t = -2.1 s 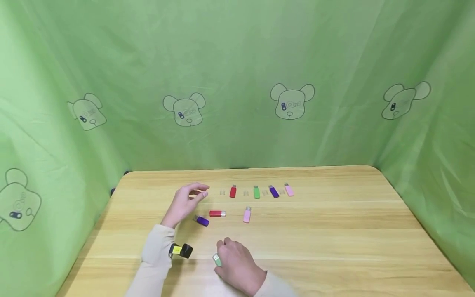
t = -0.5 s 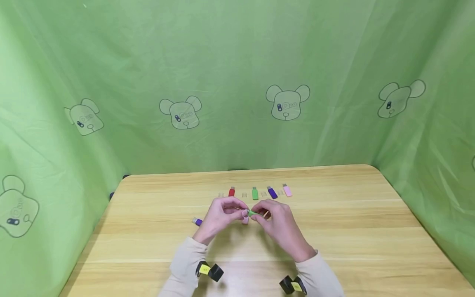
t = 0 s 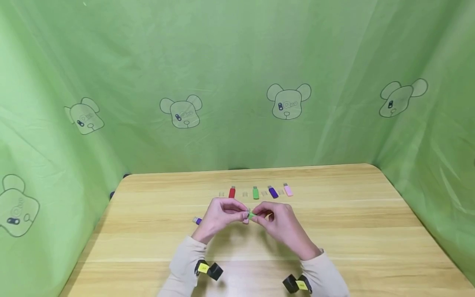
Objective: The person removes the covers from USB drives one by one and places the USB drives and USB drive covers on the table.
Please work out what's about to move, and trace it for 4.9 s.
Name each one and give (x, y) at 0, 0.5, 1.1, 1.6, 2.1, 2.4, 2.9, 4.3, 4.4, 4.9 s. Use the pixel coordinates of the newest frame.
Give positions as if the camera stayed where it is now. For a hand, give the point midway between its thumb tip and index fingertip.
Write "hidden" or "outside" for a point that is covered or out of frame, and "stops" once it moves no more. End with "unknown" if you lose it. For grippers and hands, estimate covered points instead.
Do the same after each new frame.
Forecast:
green USB drive: (252, 216) (252, 218) (272, 211) (294, 203) (294, 205) stops
clear USB drive cover: (246, 215) (247, 217) (223, 202) (223, 203) (233, 209) (247, 211) (277, 208) hidden hidden (286, 211)
left hand: (259, 212) (259, 214) (234, 202) (234, 202) (245, 207) (258, 210) (287, 206) (265, 191) (255, 188) (228, 186)
right hand: (264, 215) (265, 217) (287, 212) (306, 200) (306, 202) (307, 203) (309, 199) (297, 194) (289, 196) (259, 212)

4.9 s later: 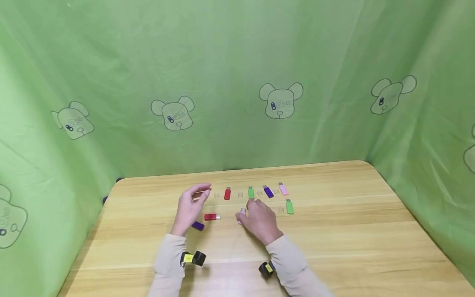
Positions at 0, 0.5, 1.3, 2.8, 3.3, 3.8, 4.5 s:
pink USB drive: (241, 216) (241, 217) (246, 212) (264, 203) (268, 210) stops
clear USB drive cover: (243, 210) (238, 215) (241, 209) (220, 202) (230, 208) (235, 212) (255, 212)
left hand: (223, 187) (222, 189) (251, 206) (232, 200) (241, 207) (247, 211) (265, 210)
right hand: (254, 212) (254, 217) (254, 211) (275, 201) (280, 202) (278, 204) (287, 197)

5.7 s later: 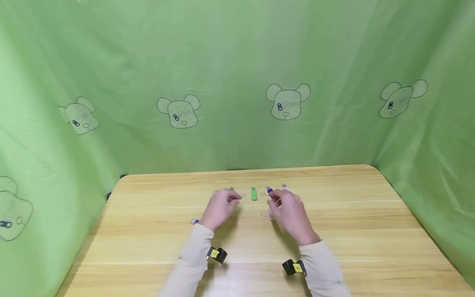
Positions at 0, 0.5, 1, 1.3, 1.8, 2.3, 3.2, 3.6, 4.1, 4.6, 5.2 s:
red USB drive: (213, 216) (213, 216) (210, 216) (211, 216) (231, 199) (245, 200) (241, 205) (241, 206) (241, 207) (265, 197) (256, 211)
clear USB drive cover: (220, 216) (220, 216) hidden hidden hidden (241, 208) (236, 205) (237, 206) (237, 207) (216, 199) (223, 204)
left hand: (251, 199) (212, 189) (199, 186) (201, 187) (215, 190) (229, 192) (249, 201) (250, 203) (247, 204) (227, 197) (235, 202)
right hand: (280, 199) (235, 210) (220, 216) (225, 217) (238, 200) (254, 195) (254, 202) (252, 204) (253, 206) (271, 192) (265, 201)

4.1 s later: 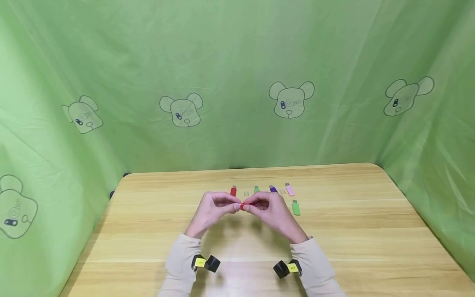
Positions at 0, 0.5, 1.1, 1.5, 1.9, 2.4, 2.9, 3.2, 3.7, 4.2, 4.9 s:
red USB drive: (244, 206) (268, 195) (259, 210) (256, 212) (257, 215) stops
clear USB drive cover: (240, 205) (219, 198) (227, 203) (231, 205) (236, 208) (246, 215) stops
left hand: (250, 203) (230, 196) (238, 201) (242, 204) (248, 207) (257, 213) (262, 213) (262, 210) (215, 188) (195, 187) (200, 188)
right hand: (257, 205) (274, 191) (268, 200) (265, 203) (266, 206) (274, 198) (281, 195) (280, 195) (252, 198) (214, 215) (215, 220)

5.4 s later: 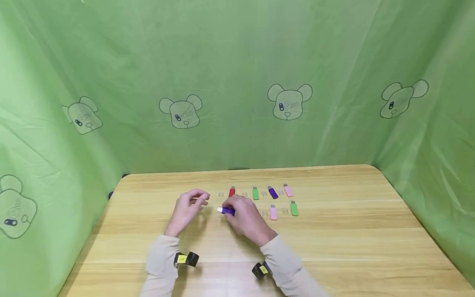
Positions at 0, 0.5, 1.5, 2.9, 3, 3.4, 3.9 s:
purple USB drive: (227, 211) (240, 209) (241, 211) (231, 211) (232, 212) stops
clear USB drive cover: (220, 210) (233, 209) (234, 211) (212, 208) (212, 208) (215, 210) (225, 216)
left hand: (221, 195) (246, 204) (244, 206) (224, 206) (224, 206) (226, 208) (236, 213)
right hand: (235, 210) (247, 209) (250, 211) (245, 210) (245, 210) (247, 205) (273, 199)

